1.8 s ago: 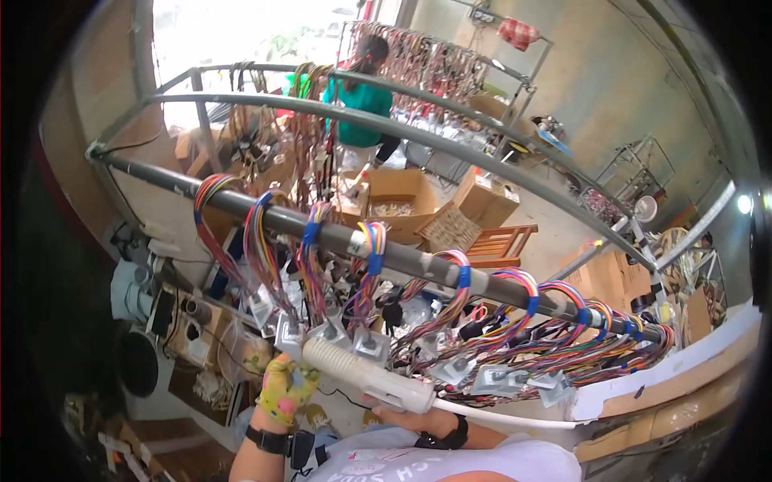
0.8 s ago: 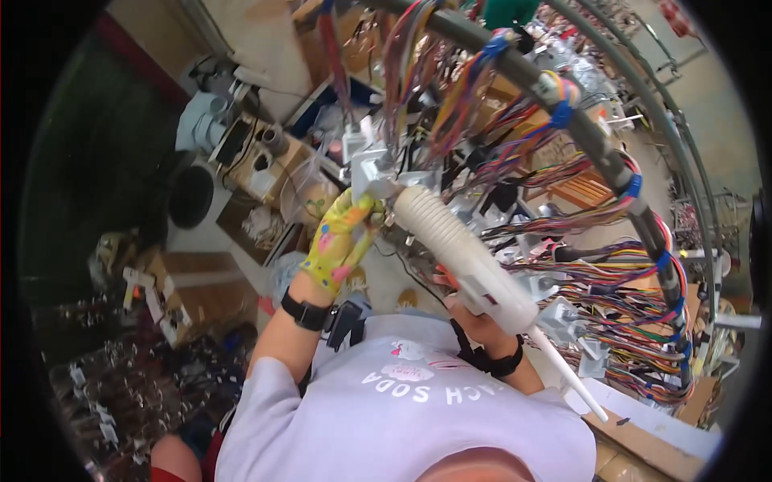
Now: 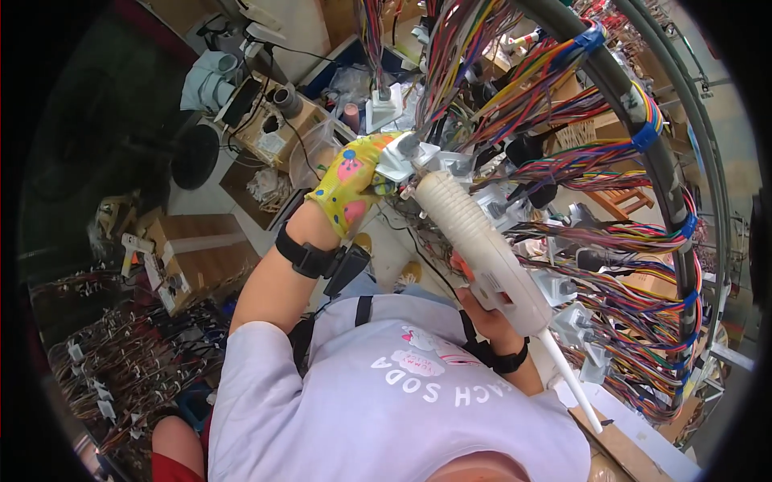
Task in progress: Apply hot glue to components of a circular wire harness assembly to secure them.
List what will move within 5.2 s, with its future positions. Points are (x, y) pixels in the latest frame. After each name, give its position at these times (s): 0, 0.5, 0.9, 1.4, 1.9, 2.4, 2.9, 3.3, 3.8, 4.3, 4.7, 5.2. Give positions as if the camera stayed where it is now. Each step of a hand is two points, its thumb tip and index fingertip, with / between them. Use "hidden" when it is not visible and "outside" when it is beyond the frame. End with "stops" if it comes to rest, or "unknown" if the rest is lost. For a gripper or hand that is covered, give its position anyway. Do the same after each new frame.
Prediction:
white hot glue gun: (485, 253) (469, 246) (468, 248) (473, 247) (480, 248) (485, 244) (465, 248) (471, 246) (471, 248) (471, 249) (470, 253) (482, 263)
left hand: (389, 187)/(410, 145) (381, 180)/(400, 138) (380, 142)/(396, 133) (374, 146)/(386, 129) (373, 137)/(386, 131) (377, 130)/(393, 130) (391, 152)/(404, 145) (400, 148)/(416, 146) (398, 151)/(416, 150) (396, 147)/(415, 148) (403, 160)/(421, 153) (390, 191)/(410, 159)
right hand: (464, 291)/(472, 256) (454, 288)/(462, 248) (448, 290)/(450, 268) (451, 291)/(456, 250) (453, 294)/(462, 248) (462, 291)/(469, 248) (454, 295)/(460, 256) (456, 293)/(457, 257) (455, 293)/(459, 256) (458, 294)/(463, 258) (456, 295)/(459, 262) (463, 307)/(464, 278)

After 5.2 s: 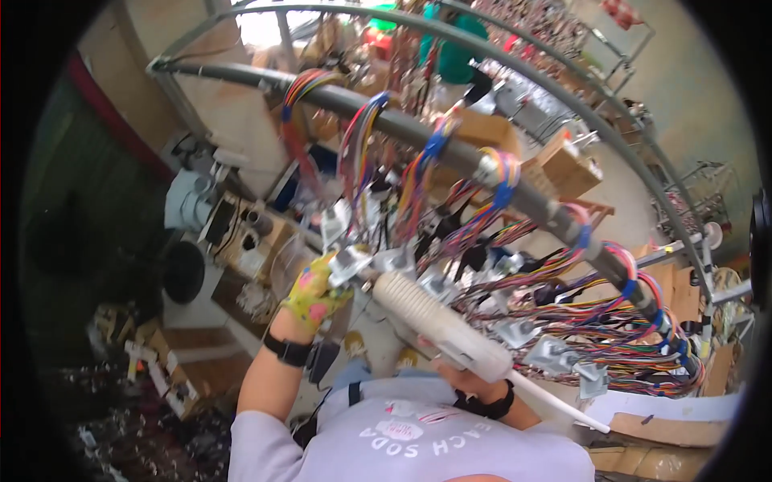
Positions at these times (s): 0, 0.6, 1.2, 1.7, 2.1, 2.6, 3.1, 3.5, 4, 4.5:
left hand: (352, 288)/(362, 258) (356, 289)/(360, 254) (354, 291)/(357, 253) (351, 292)/(354, 248) (351, 287)/(355, 245) (346, 291)/(354, 248) (346, 287)/(355, 246) (350, 289)/(355, 249) (338, 299)/(342, 270) (338, 291)/(342, 269)
right hand: (436, 368)/(429, 344) (438, 363)/(439, 331) (424, 358)/(421, 321) (428, 356)/(424, 321) (428, 355)/(425, 323) (434, 355)/(431, 326) (438, 351)/(432, 329) (428, 353)/(422, 341) stops

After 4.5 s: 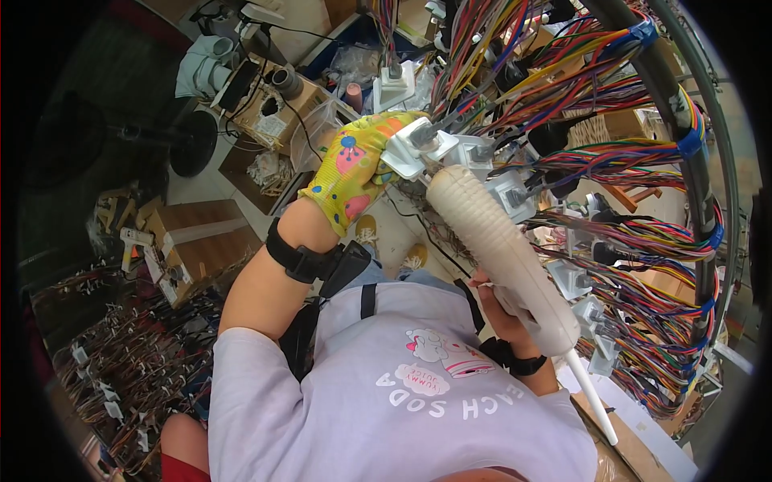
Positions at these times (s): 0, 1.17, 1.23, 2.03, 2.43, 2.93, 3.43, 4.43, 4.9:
white hot glue gun: (503, 258) (511, 253) (517, 249) (520, 252) (517, 252) (515, 250) (517, 251) (516, 257) (508, 261)
left hand: (380, 176)/(392, 149) (386, 181)/(403, 130) (383, 181)/(401, 131) (400, 175)/(434, 145) (393, 163)/(409, 149) (401, 152)/(418, 147) (402, 148)/(421, 143) (394, 139)/(410, 140) (416, 167)/(431, 142)
right hand: (483, 284)/(484, 264) (496, 282)/(494, 263) (493, 283)/(496, 262) (496, 290)/(502, 246) (494, 291)/(491, 254) (492, 290)/(489, 260) (490, 287)/(484, 261) (494, 292)/(491, 261) (496, 296)/(510, 245)

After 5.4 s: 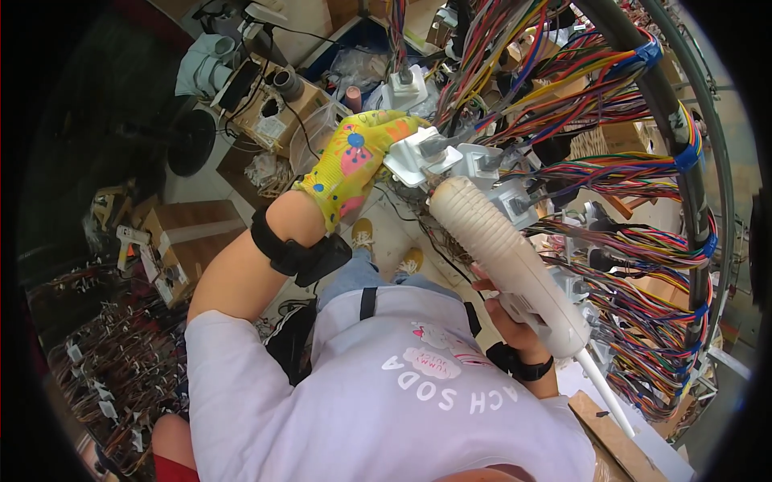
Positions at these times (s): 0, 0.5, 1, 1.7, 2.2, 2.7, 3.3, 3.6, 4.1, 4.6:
white hot glue gun: (510, 265) (516, 265) (512, 264) (512, 264) (521, 261) (529, 263) (520, 270) (522, 265) stops
wire harness with white square housing: (422, 155) (421, 154) (422, 161) (424, 162) (422, 162) (414, 166) (413, 172) stops
left hand: (403, 159)/(422, 128) (405, 161)/(421, 125) (411, 183)/(431, 146) (404, 190)/(434, 147) (398, 187)/(441, 146) (421, 169)/(435, 165) (414, 188)/(433, 181) (416, 183)/(434, 178) (414, 183)/(432, 177) (410, 182)/(427, 177)

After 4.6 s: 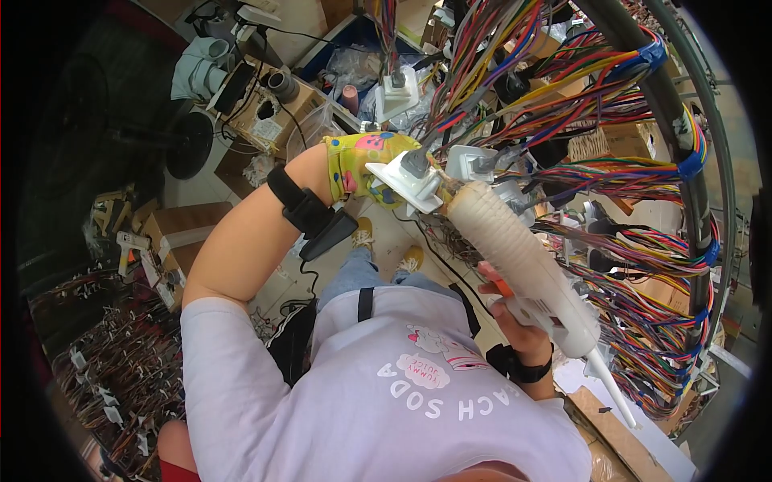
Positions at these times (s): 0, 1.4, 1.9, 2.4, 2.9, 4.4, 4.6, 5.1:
white hot glue gun: (523, 268) (548, 289) (527, 304) (511, 294) (506, 294) (509, 298) (511, 300) (517, 293)
wire harness with white square housing: (408, 177) (437, 131) stops
wire harness with white square housing: (472, 164) (477, 182) (479, 233) (482, 226) (477, 227) hidden (471, 227) (467, 226)
left hand: (406, 185)/(424, 180) (458, 196)/(454, 168) (462, 248)/(453, 216) (468, 244)/(455, 211) (462, 246)/(449, 213) unknown
right hand: (493, 309)/(498, 265) (517, 330)/(542, 291) (506, 338)/(515, 317) (494, 321)/(496, 300) (487, 319)/(493, 299) (491, 317)/(494, 307) stops

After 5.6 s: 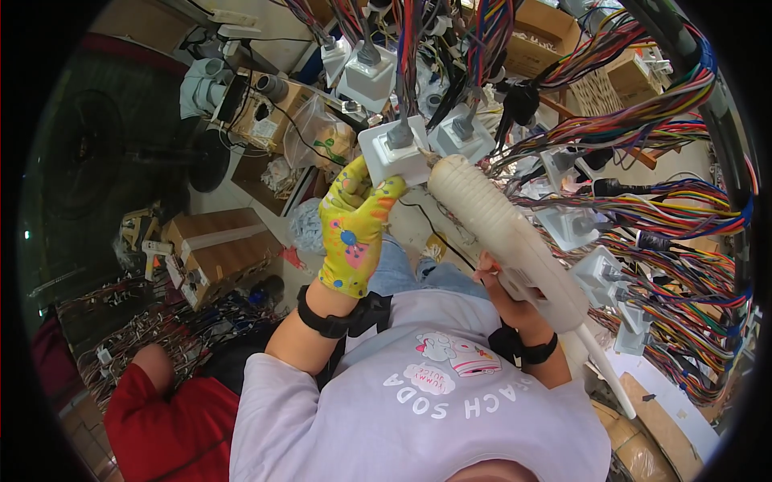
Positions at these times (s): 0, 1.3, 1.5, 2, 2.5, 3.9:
left hand: (394, 181)/(382, 153) (411, 195)/(402, 166) (408, 197)/(398, 167) (403, 194)/(395, 165) (379, 173)/(384, 153) (392, 173)/(408, 158)
right hand: (487, 274)/(489, 262) (478, 275)/(476, 255) (483, 271)/(483, 255) (480, 279)/(481, 262) (482, 277)/(480, 260) (489, 290)/(498, 244)

